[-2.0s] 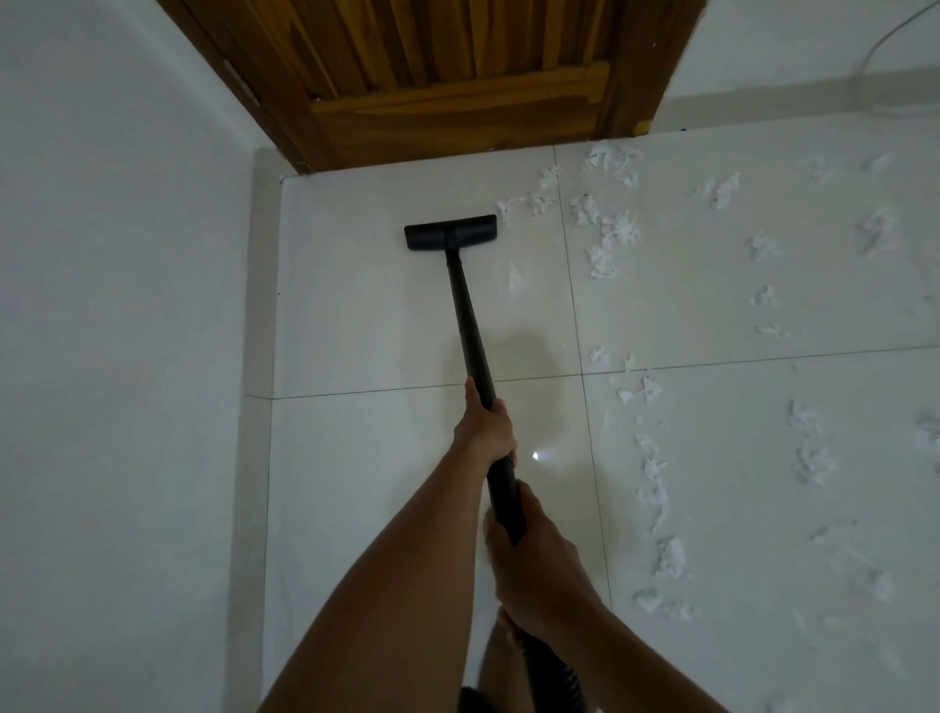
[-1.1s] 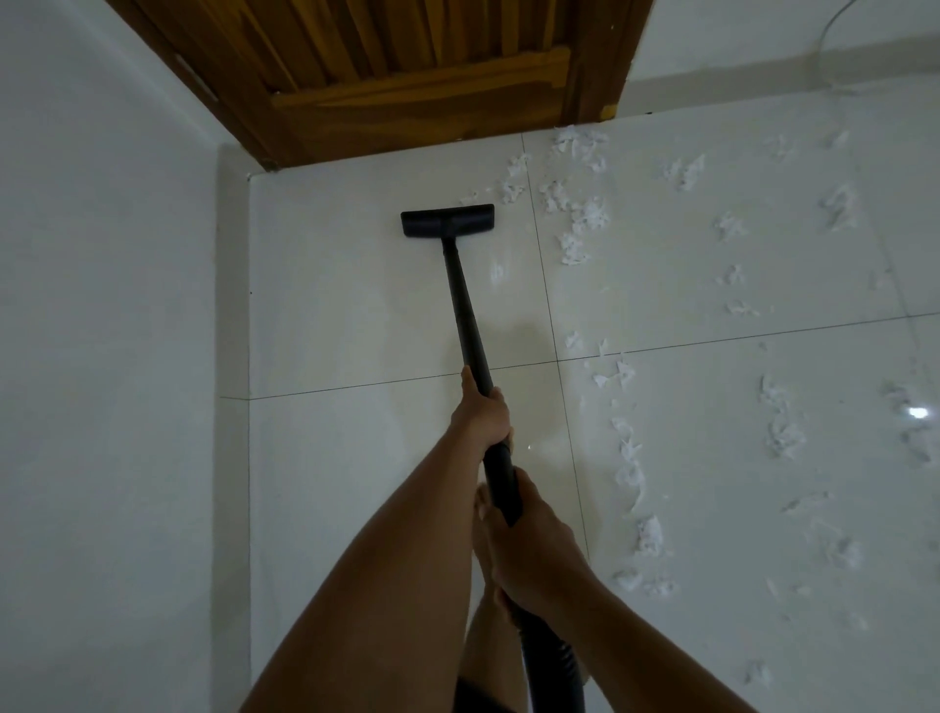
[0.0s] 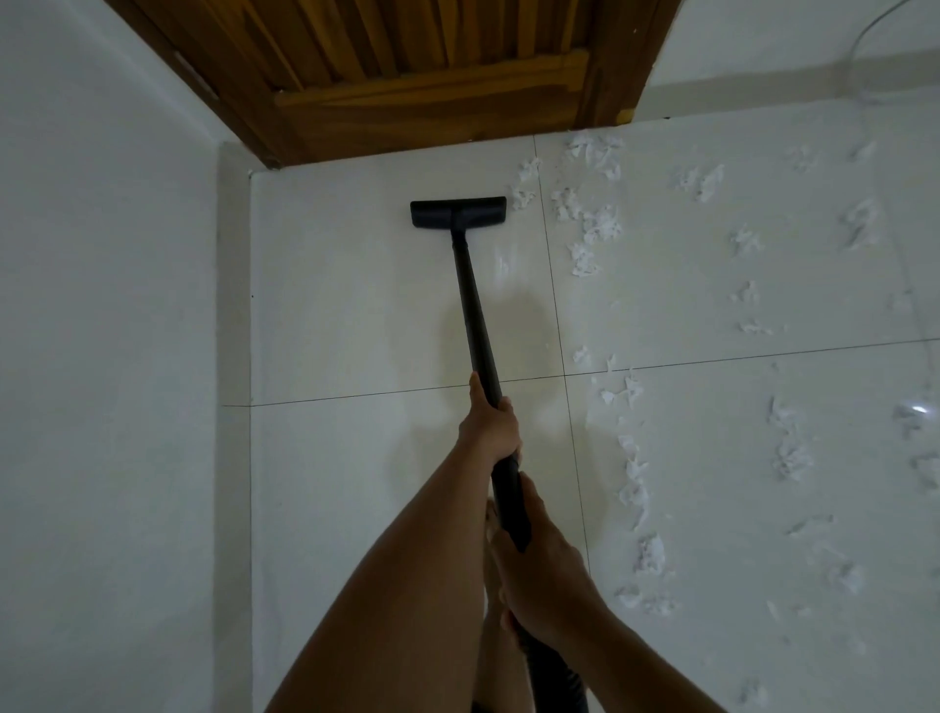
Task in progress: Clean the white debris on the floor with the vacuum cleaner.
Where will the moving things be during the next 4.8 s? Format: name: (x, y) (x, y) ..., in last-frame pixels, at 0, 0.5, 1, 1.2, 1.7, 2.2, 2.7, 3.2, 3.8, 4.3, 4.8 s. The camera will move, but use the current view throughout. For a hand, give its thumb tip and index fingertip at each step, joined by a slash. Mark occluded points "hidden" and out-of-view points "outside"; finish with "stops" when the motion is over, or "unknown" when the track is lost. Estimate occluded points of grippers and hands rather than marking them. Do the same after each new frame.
black vacuum wand with floor nozzle and hose: (482, 350) (452, 294) (432, 250) (432, 240) (445, 296) (448, 297) (466, 441) (532, 681) outside outside outside
left hand: (505, 400)/(472, 372) (474, 343)/(443, 317) (454, 312)/(430, 280) (457, 295)/(440, 273) (478, 357)/(462, 332) (489, 362)/(497, 372) (512, 481)/(527, 499) (557, 691)/(527, 630) outside outside outside
right hand: (495, 519)/(521, 457) (452, 437)/(479, 387) (423, 382)/(438, 345) (430, 358)/(438, 334) (451, 450)/(462, 411) (454, 463)/(460, 455) (497, 670)/(501, 657) outside outside outside outside

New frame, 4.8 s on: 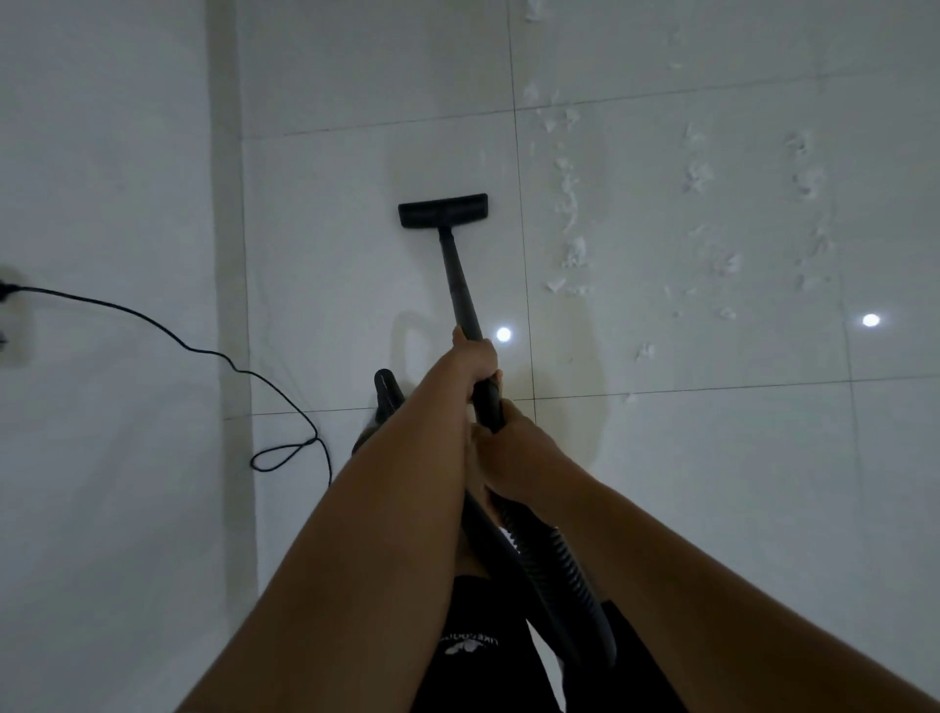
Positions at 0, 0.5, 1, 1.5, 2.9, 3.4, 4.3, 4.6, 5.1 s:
black vacuum wand with floor nozzle and hose: (466, 315) (469, 343) (450, 315) (459, 369) (507, 605) (528, 605) (601, 578) (636, 593) (672, 567)
left hand: (485, 346)/(462, 329) (487, 373)/(463, 353) (470, 351)/(452, 330) (476, 399)/(456, 373) (521, 603)/(498, 567) (543, 608)/(526, 574) (611, 592)/(573, 549) (641, 603)/(605, 559) (671, 579)/(636, 535)
right hand: (476, 423)/(480, 410) (473, 476)/(494, 446) (448, 433)/(471, 413) (465, 501)/(482, 467) outside outside outside outside outside/(708, 695)

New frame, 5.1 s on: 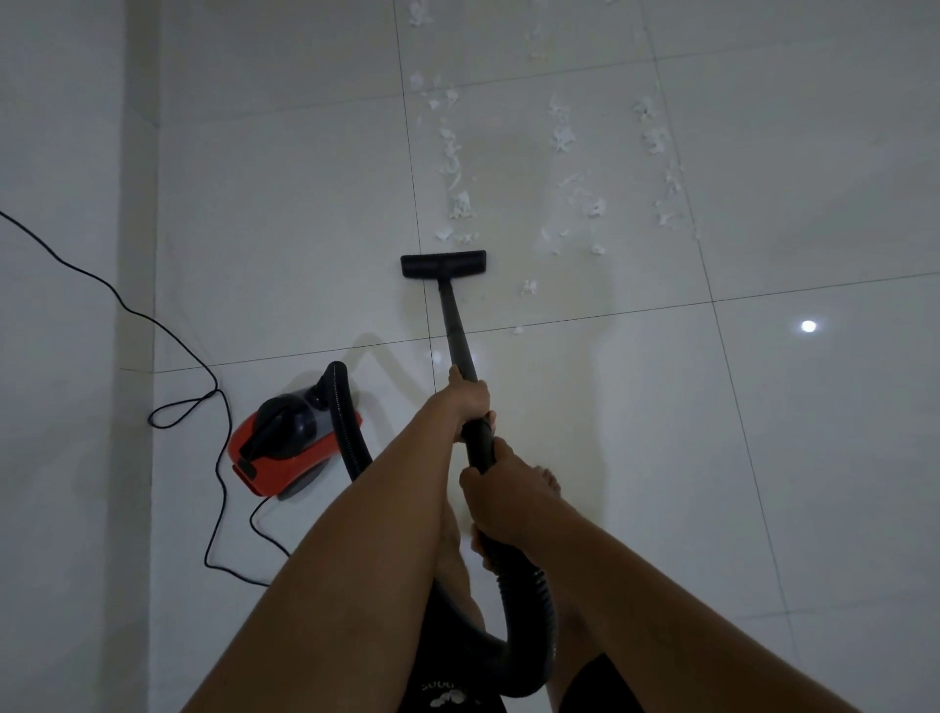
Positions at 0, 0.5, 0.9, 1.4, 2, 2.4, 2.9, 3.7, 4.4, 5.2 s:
black vacuum wand with floor nozzle and hose: (460, 354) (467, 350) (469, 342) (478, 348) (480, 349) (478, 359) (473, 374) (465, 333) (474, 288) (454, 222)
left hand: (480, 390)/(459, 369) (488, 390)/(462, 366) (486, 375)/(459, 354) (495, 388)/(469, 366) (494, 381)/(467, 360) (493, 389)/(469, 369) (485, 405)/(464, 381) (481, 373)/(457, 349) (490, 331)/(466, 310) (470, 259)/(448, 244)
right hand: (457, 464)/(481, 447) (472, 475)/(487, 434) (474, 456)/(488, 426) (491, 470)/(503, 432) (500, 458)/(505, 429) (484, 488)/(500, 443) (476, 503)/(494, 458) (469, 454)/(482, 416) (484, 400)/(493, 365) (460, 319)/(467, 290)

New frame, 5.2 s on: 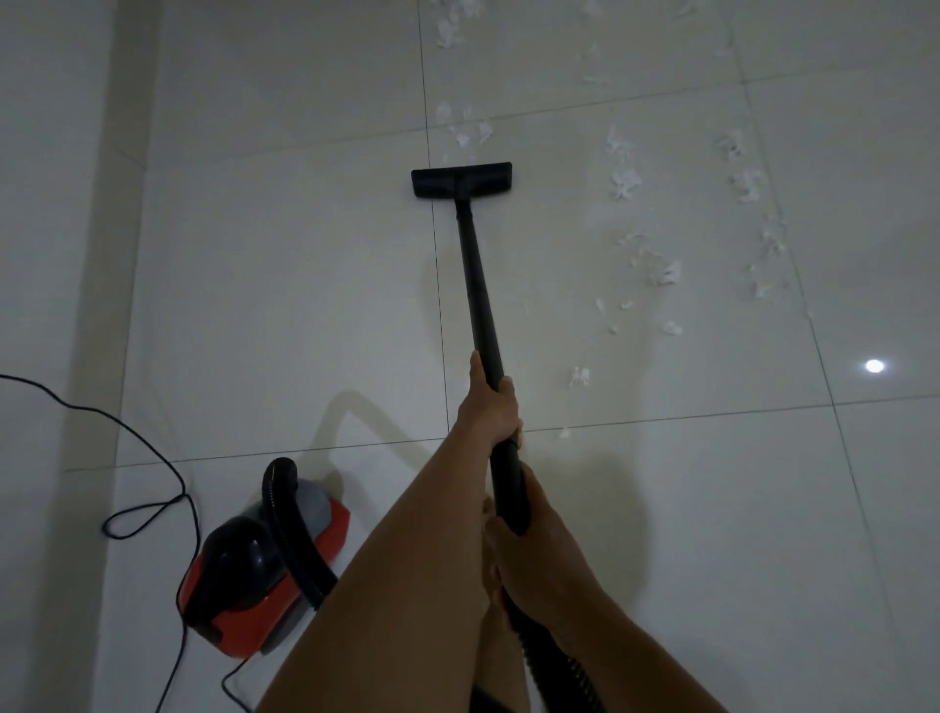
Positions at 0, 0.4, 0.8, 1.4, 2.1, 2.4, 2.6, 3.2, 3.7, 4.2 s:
black vacuum wand with floor nozzle and hose: (485, 335) (468, 268) (465, 261) (468, 224) (452, 115) (438, 73) (429, 51) (432, 73) (416, 42) outside
left hand: (506, 382)/(474, 352) (490, 317)/(460, 292) (488, 317)/(459, 292) (493, 287)/(462, 266) (474, 173)/(446, 160) (460, 128)/(435, 118) (449, 109)/(426, 99) (460, 138)/(434, 130) (443, 105)/(417, 99) (400, 45)/(378, 40)
right hand: (491, 514)/(503, 454) (466, 427)/(480, 379) (461, 423)/(485, 376) (470, 382)/(489, 333) (453, 208)/(468, 194) (435, 168)/(453, 150) (420, 149)/(432, 130) (429, 165)/(442, 149) (414, 126)/(435, 107) (354, 42)/(373, 35)

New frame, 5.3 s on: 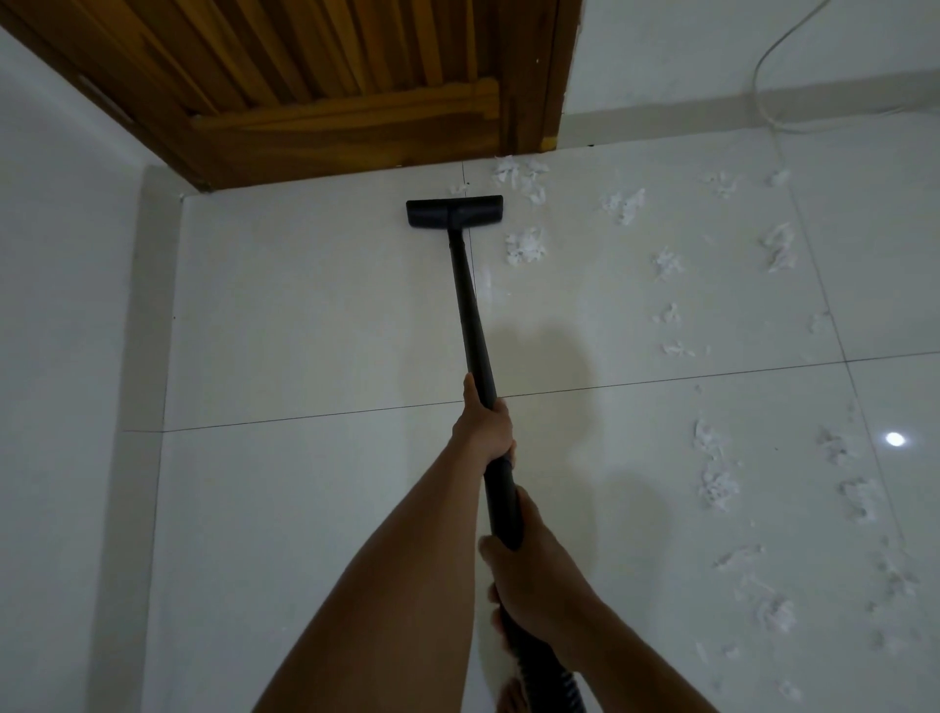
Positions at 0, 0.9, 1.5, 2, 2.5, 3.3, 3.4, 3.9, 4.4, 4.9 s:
black vacuum wand with floor nozzle and hose: (477, 354) (467, 317) (438, 257) (414, 165) (408, 116) (417, 150) (422, 166) (453, 317) (474, 468) (513, 627)
left hand: (499, 405)/(467, 374) (488, 363)/(459, 337) (468, 331)/(433, 293) (443, 244)/(424, 228) (441, 209)/(418, 189) (449, 222)/(426, 208) (454, 239)/(427, 224) (483, 377)/(452, 341) (498, 507)/(461, 467) (537, 653)/(499, 589)
right hand: (482, 540)/(490, 481) (471, 478)/(483, 430) (433, 404)/(443, 383) (398, 258)/(406, 256) (395, 192)/(400, 200) (409, 251)/(415, 248) (416, 279)/(422, 269) (462, 497)/(468, 461) outside/(505, 598) outside

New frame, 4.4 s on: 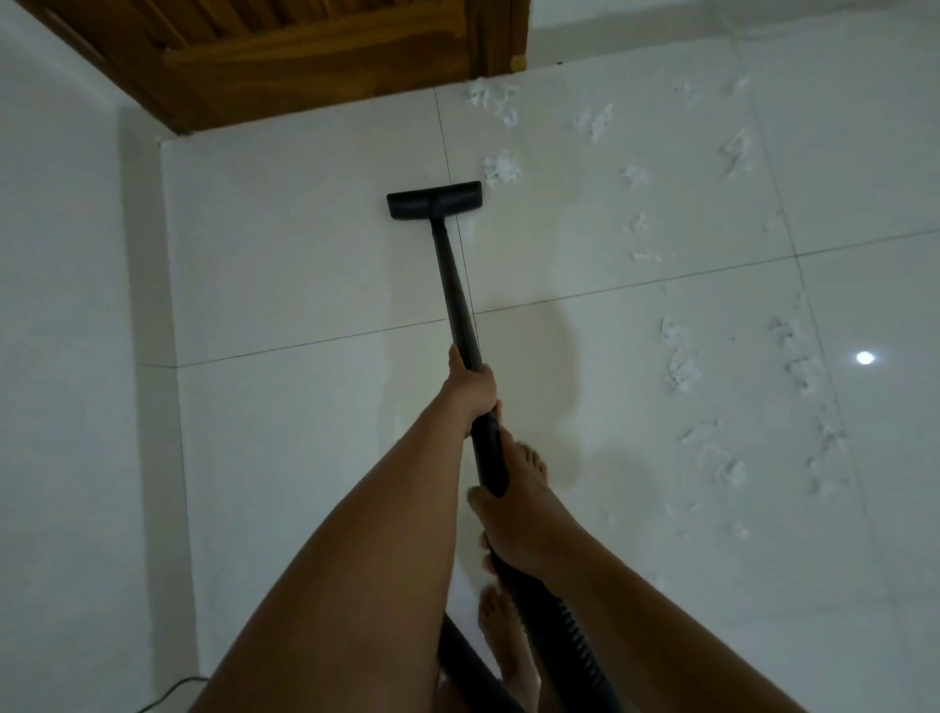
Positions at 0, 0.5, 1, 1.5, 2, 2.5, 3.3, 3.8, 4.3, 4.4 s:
black vacuum wand with floor nozzle and hose: (463, 331) (500, 442) (508, 435) (516, 359) (517, 325) (511, 311) (511, 215) (513, 166) (510, 143) (511, 138)
left hand: (485, 369)/(453, 345) (522, 472)/(490, 436) (527, 466)/(491, 429) (532, 398)/(501, 366) (532, 364)/(503, 337) (527, 353)/(500, 327) (525, 261)/(497, 241) (528, 218)/(498, 200) (524, 198)/(494, 179) (524, 192)/(494, 175)
right hand: (477, 491)/(492, 416) (511, 629)/(538, 537) (515, 621)/(538, 537) (518, 527)/(534, 464) (509, 477)/(537, 421) (493, 463)/(520, 399) (515, 330)/(531, 288) (518, 272)/(537, 238) (511, 242)/(531, 212) (514, 236)/(531, 206)

